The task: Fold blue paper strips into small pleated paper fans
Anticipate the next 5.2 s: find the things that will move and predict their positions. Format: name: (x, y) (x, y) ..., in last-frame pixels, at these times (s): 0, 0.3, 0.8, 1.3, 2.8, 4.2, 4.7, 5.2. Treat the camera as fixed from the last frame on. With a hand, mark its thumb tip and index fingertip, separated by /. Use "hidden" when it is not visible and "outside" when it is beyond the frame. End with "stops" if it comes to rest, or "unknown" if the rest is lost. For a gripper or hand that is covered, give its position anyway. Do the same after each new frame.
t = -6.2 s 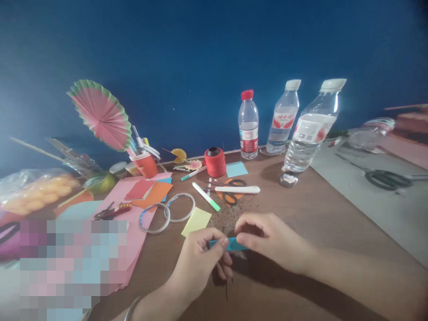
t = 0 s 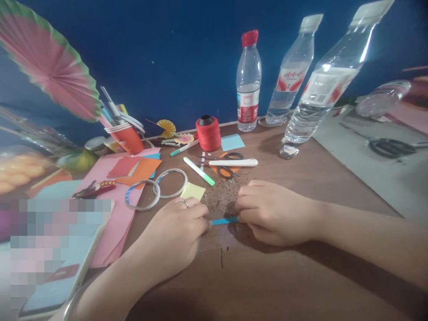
folded blue paper strip: (225, 221) (216, 223) (220, 222) (222, 222) (225, 223) (221, 189) (236, 182) (239, 175)
left hand: (201, 223)/(209, 234) (202, 223)/(205, 234) (212, 223)/(214, 228) (216, 224)/(219, 227) (211, 228)/(214, 233) (216, 172)/(205, 162) (218, 173)/(205, 165) (227, 178)/(212, 169)
right hand: (251, 220)/(247, 225) (243, 225)/(222, 225) (239, 225)/(226, 227) (238, 225)/(228, 227) (238, 223)/(239, 221) (218, 186)/(221, 191) (230, 173)/(233, 181) (232, 176)/(229, 182)

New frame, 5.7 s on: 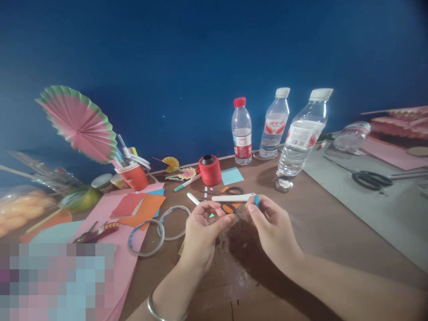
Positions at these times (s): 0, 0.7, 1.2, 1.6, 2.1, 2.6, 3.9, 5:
folded blue paper strip: (257, 205) (254, 215) (242, 215) (238, 225) (242, 229) (242, 231) (243, 233) hidden
left hand: (231, 218)/(218, 209) (232, 218)/(218, 209) (226, 233)/(223, 196) (225, 232)/(226, 198) (226, 234)/(229, 201) (227, 236)/(229, 203) (228, 235)/(230, 202) (231, 235)/(230, 203)
right hand: (251, 204)/(252, 213) (254, 203)/(242, 215) (240, 215)/(234, 211) (236, 226)/(231, 221) (237, 229)/(231, 228) (236, 229)/(228, 229) (238, 227)/(236, 234) (238, 227)/(237, 235)

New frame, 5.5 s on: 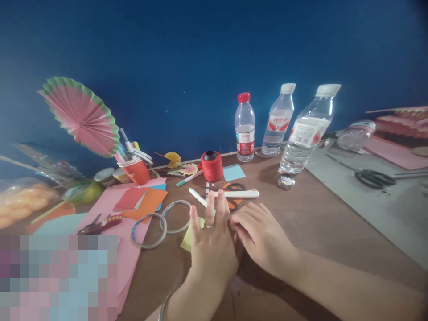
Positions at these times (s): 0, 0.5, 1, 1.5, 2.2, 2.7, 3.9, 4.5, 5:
right hand: (238, 222)/(235, 230) (236, 223)/(234, 230) (238, 225)/(236, 229) (237, 226)/(239, 236) (233, 238)/(232, 248) stops

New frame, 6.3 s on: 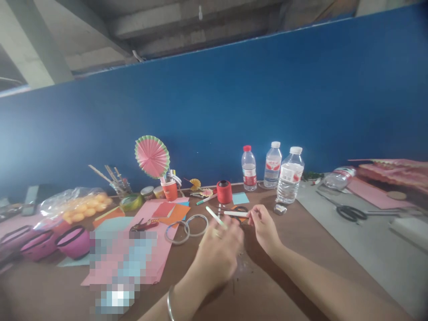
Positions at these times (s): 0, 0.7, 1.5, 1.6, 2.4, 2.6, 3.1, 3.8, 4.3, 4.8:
folded blue paper strip: hidden hidden hidden hidden hidden hidden (252, 220) (246, 218) (232, 215) (226, 221)
left hand: (236, 249)/(243, 232) (248, 267)/(251, 266) (245, 267)/(250, 265) (245, 267)/(250, 264) (245, 269)/(248, 269) (245, 268)/(249, 267) (244, 262)/(240, 230) (233, 234)/(228, 208) (225, 214)/(226, 209) (219, 209)/(221, 214)
right hand: (253, 211)/(252, 214) (239, 261)/(233, 253) (240, 259)/(233, 251) (240, 259)/(234, 251) (237, 261)/(231, 253) (235, 262)/(232, 255) (250, 222)/(243, 220) (246, 207)/(237, 209) (232, 210)/(229, 213) (227, 217)/(227, 227)

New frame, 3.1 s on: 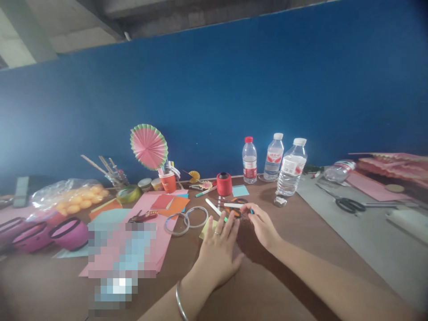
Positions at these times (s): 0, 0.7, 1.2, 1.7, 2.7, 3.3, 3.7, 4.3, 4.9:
folded blue paper strip: (252, 212) (246, 210) (232, 208) (225, 213) (226, 206) (227, 208) (226, 207) stops
left hand: (244, 253)/(240, 221) (233, 225)/(228, 201) (225, 207)/(226, 201) (218, 202)/(220, 207) (226, 204)/(225, 202) (224, 204)/(226, 201) (225, 204)/(225, 201) (224, 204)/(221, 201) (227, 207)/(225, 201)
right hand: (250, 214)/(243, 212) (246, 199)/(236, 201) (232, 203)/(229, 206) (226, 210)/(226, 219) (227, 210)/(227, 210) (229, 206)/(230, 207) (229, 205)/(231, 207) (231, 206)/(231, 207) (227, 207)/(228, 207)

